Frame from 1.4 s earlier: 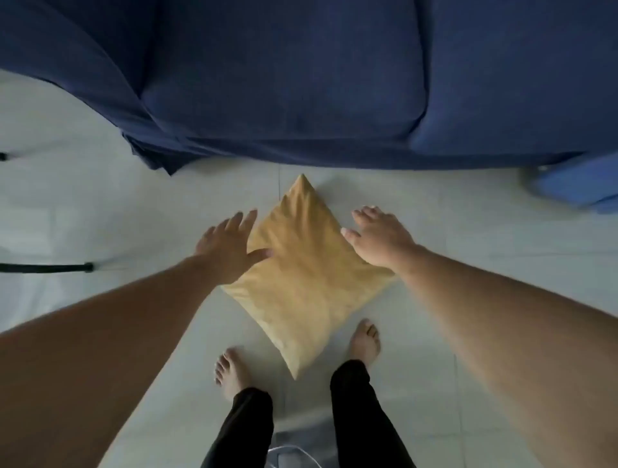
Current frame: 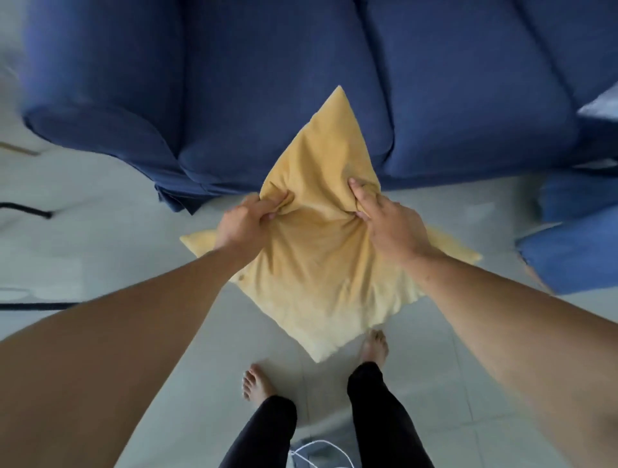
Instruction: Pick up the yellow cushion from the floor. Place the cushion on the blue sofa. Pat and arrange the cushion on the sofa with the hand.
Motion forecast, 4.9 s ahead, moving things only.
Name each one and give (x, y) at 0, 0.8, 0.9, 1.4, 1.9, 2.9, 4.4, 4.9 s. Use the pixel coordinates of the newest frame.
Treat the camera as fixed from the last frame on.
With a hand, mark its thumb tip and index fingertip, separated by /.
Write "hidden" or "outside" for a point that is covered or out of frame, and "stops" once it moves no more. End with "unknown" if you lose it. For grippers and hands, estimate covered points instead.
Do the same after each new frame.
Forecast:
yellow cushion: (321, 246) outside outside outside outside outside outside outside
left hand: (270, 211)/(287, 192) outside outside outside outside outside outside outside
right hand: (357, 210)/(351, 178) outside outside outside outside outside outside outside

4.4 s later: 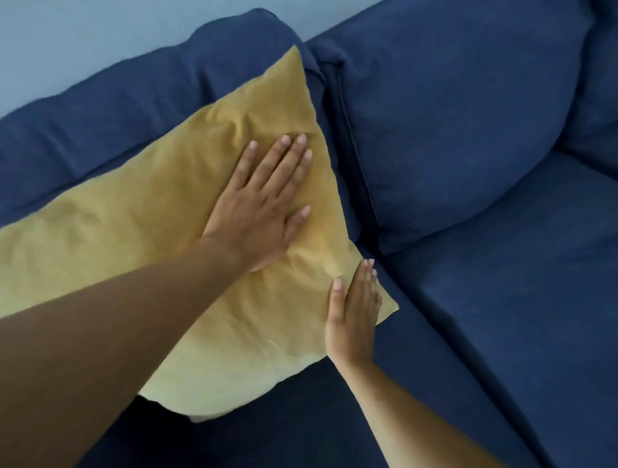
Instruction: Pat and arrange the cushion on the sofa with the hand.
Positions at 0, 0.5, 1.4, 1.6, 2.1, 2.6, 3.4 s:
yellow cushion: (208, 256) (215, 246) (197, 268) (197, 269) (201, 269) (195, 266) (197, 272)
left hand: (307, 204)/(303, 148) (301, 190)/(298, 138) (161, 267)/(103, 229) (161, 264)/(104, 226) (212, 315)/(168, 287) (162, 266)/(113, 230) (81, 257)/(21, 229)
right hand: (342, 281)/(366, 261) (344, 268)/(363, 258) (214, 218)/(217, 164) (212, 215)/(216, 161) (245, 289)/(241, 242) (209, 238)/(195, 182) (222, 163)/(230, 97)

